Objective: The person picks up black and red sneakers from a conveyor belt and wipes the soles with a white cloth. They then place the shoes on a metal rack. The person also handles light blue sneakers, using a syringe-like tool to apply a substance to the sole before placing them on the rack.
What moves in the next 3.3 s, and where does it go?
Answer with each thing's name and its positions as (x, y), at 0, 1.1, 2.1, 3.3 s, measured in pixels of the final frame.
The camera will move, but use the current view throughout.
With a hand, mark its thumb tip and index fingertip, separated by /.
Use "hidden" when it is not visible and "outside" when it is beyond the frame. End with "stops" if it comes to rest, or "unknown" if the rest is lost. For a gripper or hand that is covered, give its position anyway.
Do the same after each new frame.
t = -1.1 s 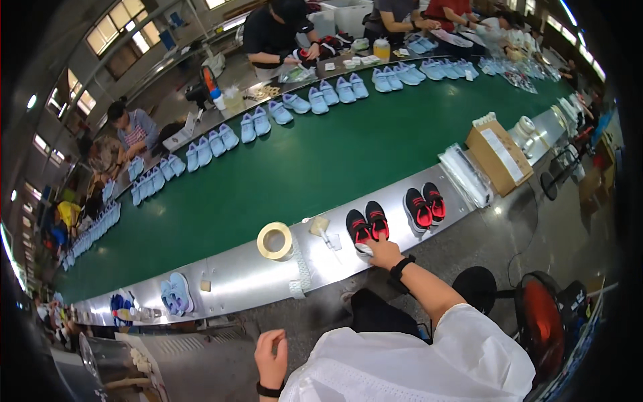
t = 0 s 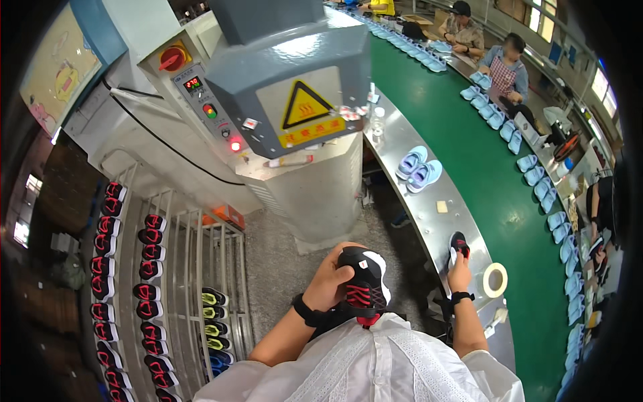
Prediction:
black and red sneaker: (365, 285) (418, 240) (358, 215) (337, 199)
slim grey pen-like tool: hidden (468, 228) (507, 290) (469, 259)
left hand: (352, 268)/(362, 248) (417, 210)/(417, 212) (332, 187)/(347, 186) (312, 161)/(324, 146)
right hand: (456, 267)/(459, 253) (457, 225)/(456, 230) (505, 293)/(508, 297) (469, 238)/(463, 248)

